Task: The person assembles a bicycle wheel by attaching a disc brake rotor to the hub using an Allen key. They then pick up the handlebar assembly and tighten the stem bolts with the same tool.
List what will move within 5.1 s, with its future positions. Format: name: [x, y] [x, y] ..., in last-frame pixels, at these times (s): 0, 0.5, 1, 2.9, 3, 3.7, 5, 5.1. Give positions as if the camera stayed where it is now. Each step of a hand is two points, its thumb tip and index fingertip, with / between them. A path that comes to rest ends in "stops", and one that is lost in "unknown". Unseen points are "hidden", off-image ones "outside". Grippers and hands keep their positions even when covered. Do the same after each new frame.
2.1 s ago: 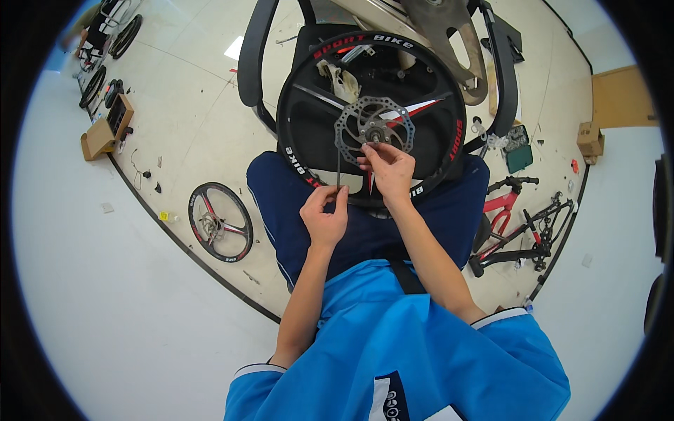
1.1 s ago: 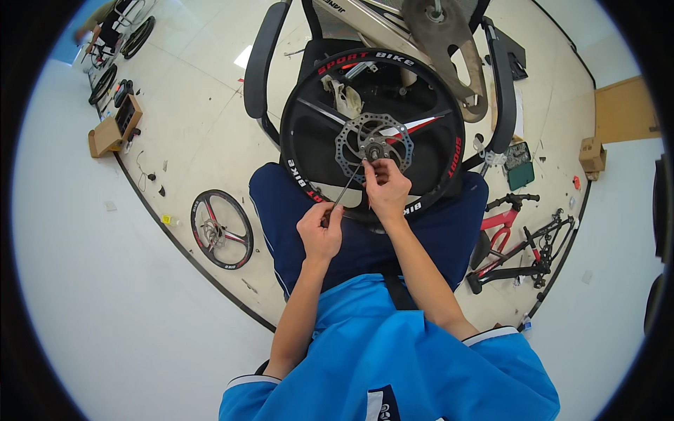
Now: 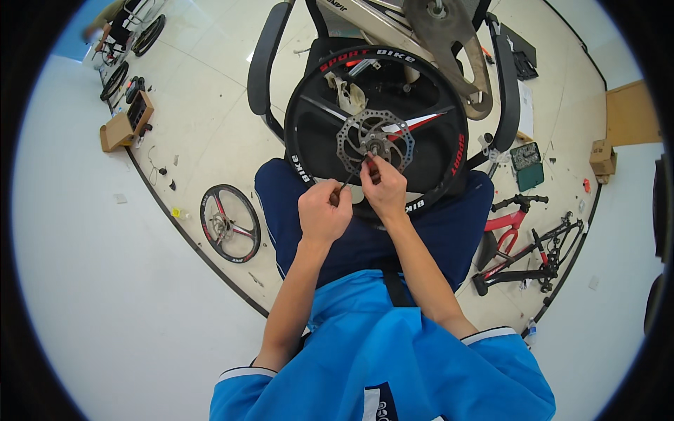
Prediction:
black L-shaped Allen key: [350, 178] [361, 165] [367, 172] [373, 166] [373, 165] [377, 171] [391, 179] [391, 179]
left hand: [346, 188]/[340, 193] [365, 168]/[354, 177] [375, 187]/[366, 193] [367, 163]/[365, 152] stops
right hand: [364, 165]/[369, 155] [364, 166]/[366, 154] [367, 161]/[366, 153] [372, 167]/[370, 159] [373, 168]/[370, 159] [370, 167]/[365, 159] [389, 185]/[387, 180] [389, 185]/[387, 180]

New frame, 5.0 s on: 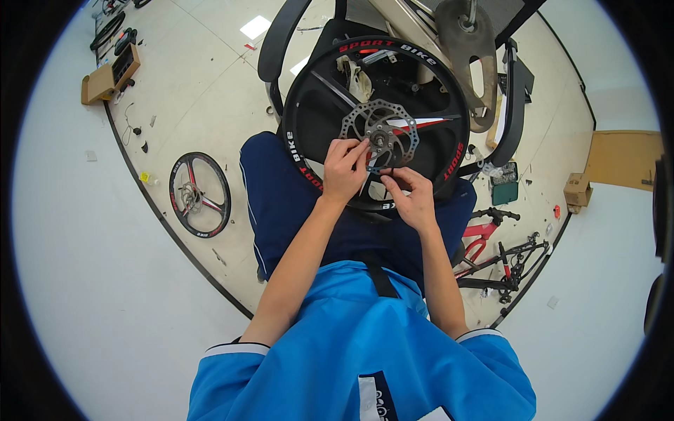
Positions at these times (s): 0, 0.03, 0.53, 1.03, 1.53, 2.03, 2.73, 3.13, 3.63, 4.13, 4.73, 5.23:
black L-shaped Allen key: [388, 174] [388, 174] [388, 175] [386, 180] [387, 181] [386, 180] [403, 167] [393, 151] [386, 158] [379, 161] stops
right hand: [385, 179]/[383, 173] [385, 179]/[383, 173] [384, 180]/[382, 175] [384, 185]/[382, 180] [384, 186]/[382, 181] [383, 185]/[382, 181] [391, 172]/[390, 166] [382, 154]/[382, 146] [376, 153]/[377, 144] [370, 158]/[375, 149] [370, 154]/[372, 142] [369, 155]/[372, 144]

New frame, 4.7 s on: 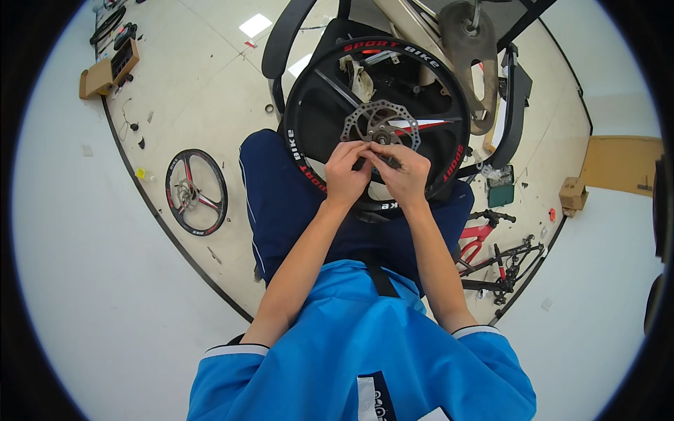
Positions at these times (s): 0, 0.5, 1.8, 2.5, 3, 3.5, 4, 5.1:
black L-shaped Allen key: [385, 158] [381, 159] [373, 161] [372, 150] [379, 158] [375, 157] [384, 154] hidden
right hand: [372, 154]/[374, 142] [370, 155]/[374, 144] [362, 158]/[370, 152] [383, 145]/[384, 136] [377, 160]/[376, 153] [374, 157]/[374, 151] [381, 156]/[383, 151] [399, 164]/[410, 166]

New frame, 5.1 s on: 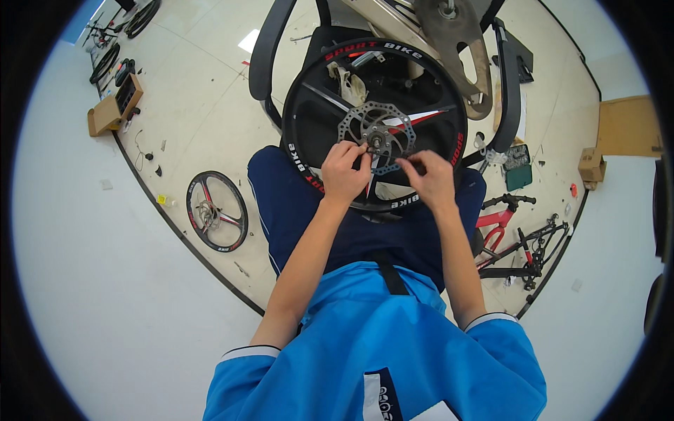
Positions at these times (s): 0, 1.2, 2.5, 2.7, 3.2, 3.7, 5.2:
black three-spoke bicycle wheel with brake rotor: [375, 125] [375, 125] [384, 135] [382, 135] [361, 130] [361, 130] [362, 119]
black L-shaped Allen key: hidden hidden hidden hidden hidden [329, 177] [230, 161]
left hand: [366, 153]/[364, 149] [360, 111]/[355, 119] [285, 162]/[306, 164] [262, 172]/[285, 169] [266, 180]/[275, 183] [327, 190]/[327, 193] [233, 170]/[234, 170]
right hand: [399, 162]/[411, 161] [379, 180]/[378, 192] [412, 197]/[411, 204] [421, 185]/[420, 190] [289, 48]/[283, 36] [262, 54]/[267, 41] [265, 105]/[265, 90]

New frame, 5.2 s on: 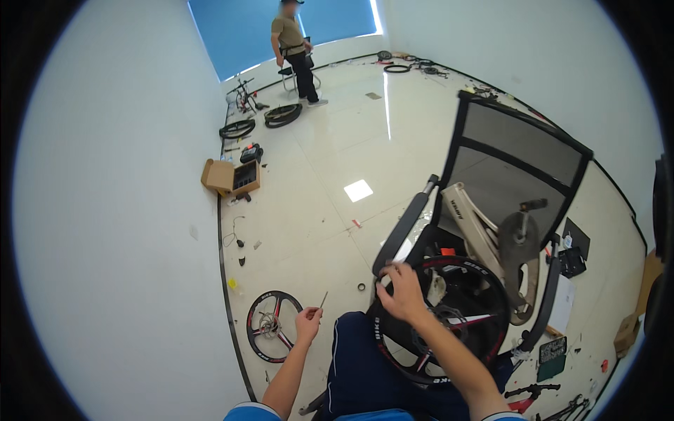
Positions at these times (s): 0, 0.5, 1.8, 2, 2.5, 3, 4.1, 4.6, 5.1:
black three-spoke bicycle wheel with brake rotor: [442, 319] [452, 322] stops
black L-shaped Allen key: [322, 301] hidden [444, 343] [444, 344] [449, 344] [455, 334] hidden [458, 332] [449, 332]
left hand: [322, 309]/[321, 309] [446, 366]/[446, 365] [439, 338]/[444, 334] [440, 337]/[446, 333] [442, 337]/[447, 333] [443, 335]/[448, 330] [449, 309]/[442, 312] [449, 326]/[454, 319] [442, 326]/[445, 320]
right hand: [381, 285]/[386, 275] [469, 365]/[472, 355] [447, 355]/[446, 352] [447, 355]/[444, 352] [454, 353]/[450, 350] [461, 346]/[458, 347] [443, 327]/[452, 320] [465, 344]/[456, 352] [451, 341]/[447, 346]

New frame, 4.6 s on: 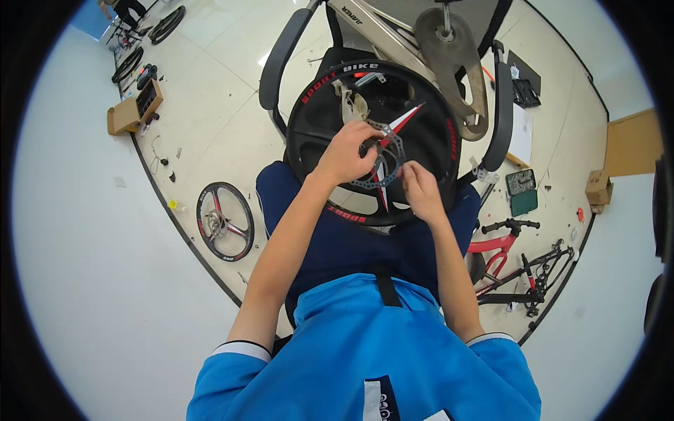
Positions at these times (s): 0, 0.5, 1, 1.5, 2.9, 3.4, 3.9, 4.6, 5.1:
black L-shaped Allen key: [391, 154] [379, 156] [383, 152] [384, 150] [382, 142] [375, 140] [374, 145] [369, 116] [350, 111]
left hand: [374, 147]/[378, 138] [368, 150]/[370, 143] [367, 151]/[368, 143] [370, 149]/[372, 142] [367, 146]/[370, 140] [357, 145]/[358, 139] [358, 125]/[354, 135] [362, 129]/[359, 133] [359, 131]/[358, 129]
right hand: [405, 168]/[399, 180] [386, 166]/[384, 175] [387, 165]/[388, 170] [392, 164]/[392, 168] [391, 147]/[402, 159] [387, 144]/[397, 147] [382, 144]/[395, 147] [368, 100]/[378, 113] [346, 104]/[360, 112]

